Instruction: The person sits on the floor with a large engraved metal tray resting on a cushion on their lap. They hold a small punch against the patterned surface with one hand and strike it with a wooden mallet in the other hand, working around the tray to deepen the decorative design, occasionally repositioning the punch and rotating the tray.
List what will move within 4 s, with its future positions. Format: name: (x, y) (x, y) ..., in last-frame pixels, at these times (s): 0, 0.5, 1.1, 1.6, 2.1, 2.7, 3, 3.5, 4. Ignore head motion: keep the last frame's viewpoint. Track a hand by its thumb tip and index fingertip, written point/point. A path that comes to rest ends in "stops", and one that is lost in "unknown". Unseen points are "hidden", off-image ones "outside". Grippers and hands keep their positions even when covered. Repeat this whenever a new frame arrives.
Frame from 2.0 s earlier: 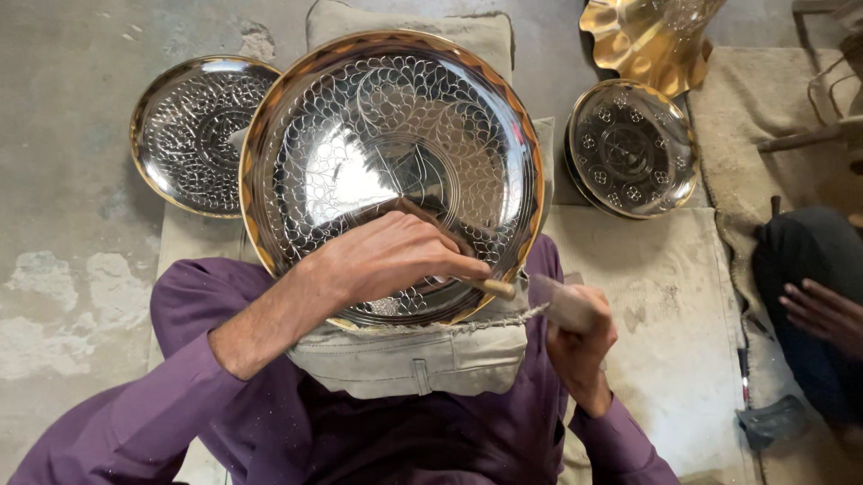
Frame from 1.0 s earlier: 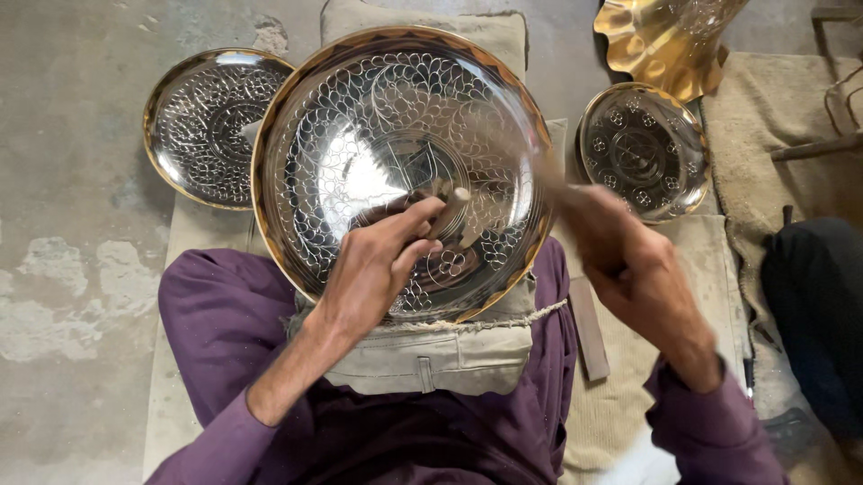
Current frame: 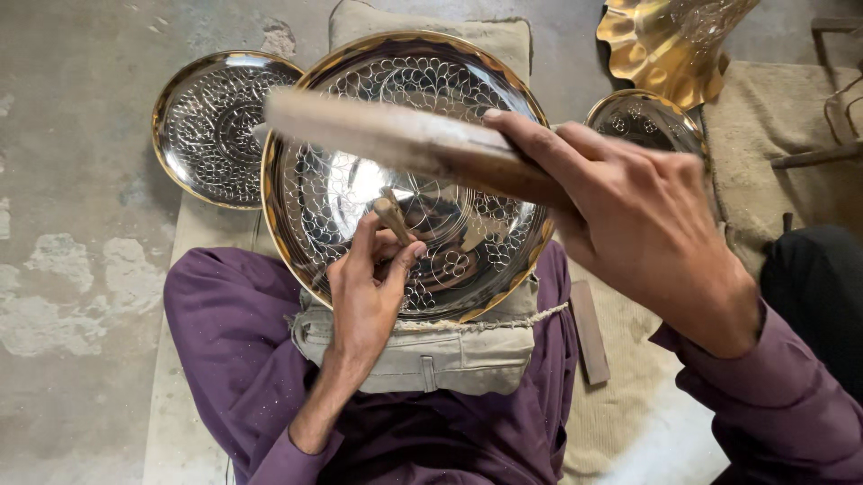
small metal punch: (395, 222) (429, 216) (471, 221) (473, 224) (473, 232) (490, 259) (486, 275) (483, 258) (444, 225)
flat wooden mallet stick: (438, 145) (477, 154) (584, 182) (536, 210) (534, 214) (628, 266) (548, 280) (581, 264) (563, 179)
left hand: (419, 247)/(403, 227) (441, 242)/(427, 198) (452, 249)/(466, 204) (453, 252)/(471, 207) (452, 259)/(476, 214) (459, 264)/(494, 244) (448, 277)/(488, 265) (446, 270)/(481, 243) (431, 251)/(438, 210)
right hand: (543, 190)/(506, 127) (575, 209)/(555, 144) (600, 262)/(604, 201) (595, 254)/(598, 209) (592, 268)/(599, 228) (569, 305)/(589, 277) (558, 311)/(576, 292) (568, 299)/(584, 278) (590, 250)/(608, 197)

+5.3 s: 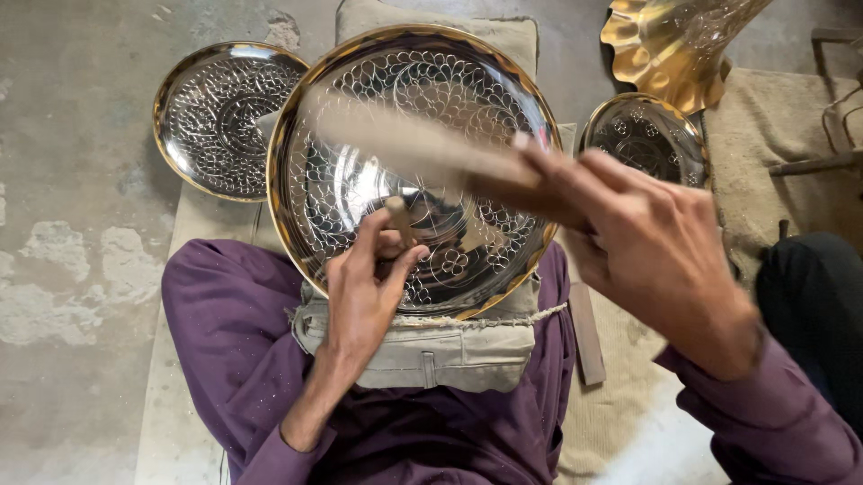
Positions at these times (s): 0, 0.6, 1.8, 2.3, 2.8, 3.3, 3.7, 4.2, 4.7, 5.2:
small metal punch: (402, 224) (460, 215) (464, 227) (461, 228) (473, 232) (479, 240) (485, 249) (494, 285) (444, 220) (459, 226)
flat wooden mallet stick: (465, 162) (535, 205) (541, 208) (583, 200) (601, 213) (610, 226) (578, 262) (609, 338) (658, 321) (608, 199)
left hand: (418, 250)/(402, 213) (444, 250)/(452, 201) (444, 257)/(458, 216) (444, 255)/(456, 209) (450, 260)/(468, 215) (453, 269)/(481, 224) (455, 271)/(486, 234) (456, 271)/(502, 266) (441, 256)/(447, 212) (444, 254)/(454, 208)
right hand: (557, 209)/(526, 157) (605, 248)/(582, 188) (606, 257)/(600, 195) (605, 272)/(622, 206) (603, 271)/(606, 218) (592, 290)/(617, 244) (597, 299)/(619, 261) (576, 322)/(603, 302) (552, 329)/(566, 311) (622, 271)/(652, 218)

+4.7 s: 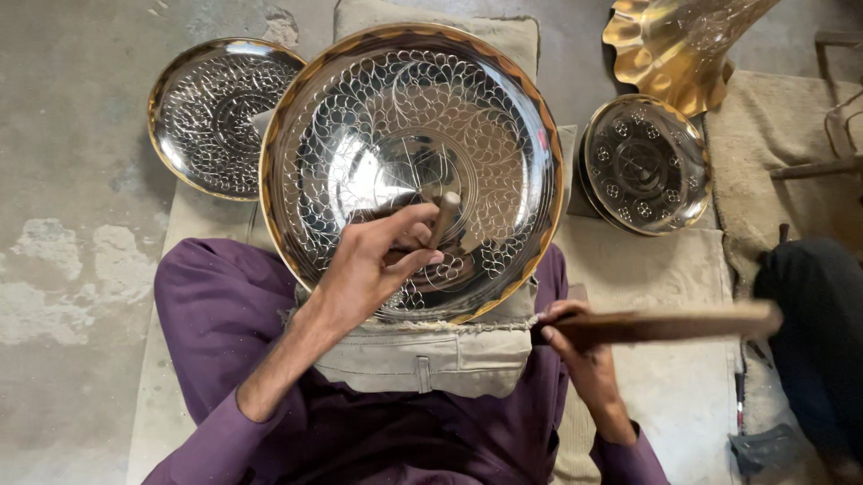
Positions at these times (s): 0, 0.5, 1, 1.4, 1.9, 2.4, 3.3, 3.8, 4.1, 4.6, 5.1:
small metal punch: (442, 221) (457, 227) (451, 228) (441, 226) (432, 226) (422, 231) (434, 232) (434, 220) (453, 229) (481, 258) (488, 295)
flat wooden mallet stick: (657, 325) (608, 202) (559, 175) (531, 176) (539, 182) (549, 185) (531, 201) (521, 183) (541, 166) (599, 274) (552, 306)
left hand: (438, 258)/(445, 214) (442, 256)/(452, 210) (436, 259)/(446, 217) (429, 255)/(437, 216) (428, 259)/(428, 214) (425, 260)/(414, 224) (428, 260)/(428, 217) (437, 258)/(431, 215) (439, 263)/(451, 220) (454, 285)/(479, 243) (448, 294)/(484, 285)
right hand: (550, 331)/(564, 313) (621, 275)/(652, 221) (603, 250)/(590, 170) (594, 224)/(573, 152) (604, 224)/(566, 159) (575, 193)/(532, 143) (589, 226)/(557, 165) (590, 221)/(559, 158) (586, 243)/(578, 174) (582, 309)/(596, 269) (564, 333)/(580, 313)

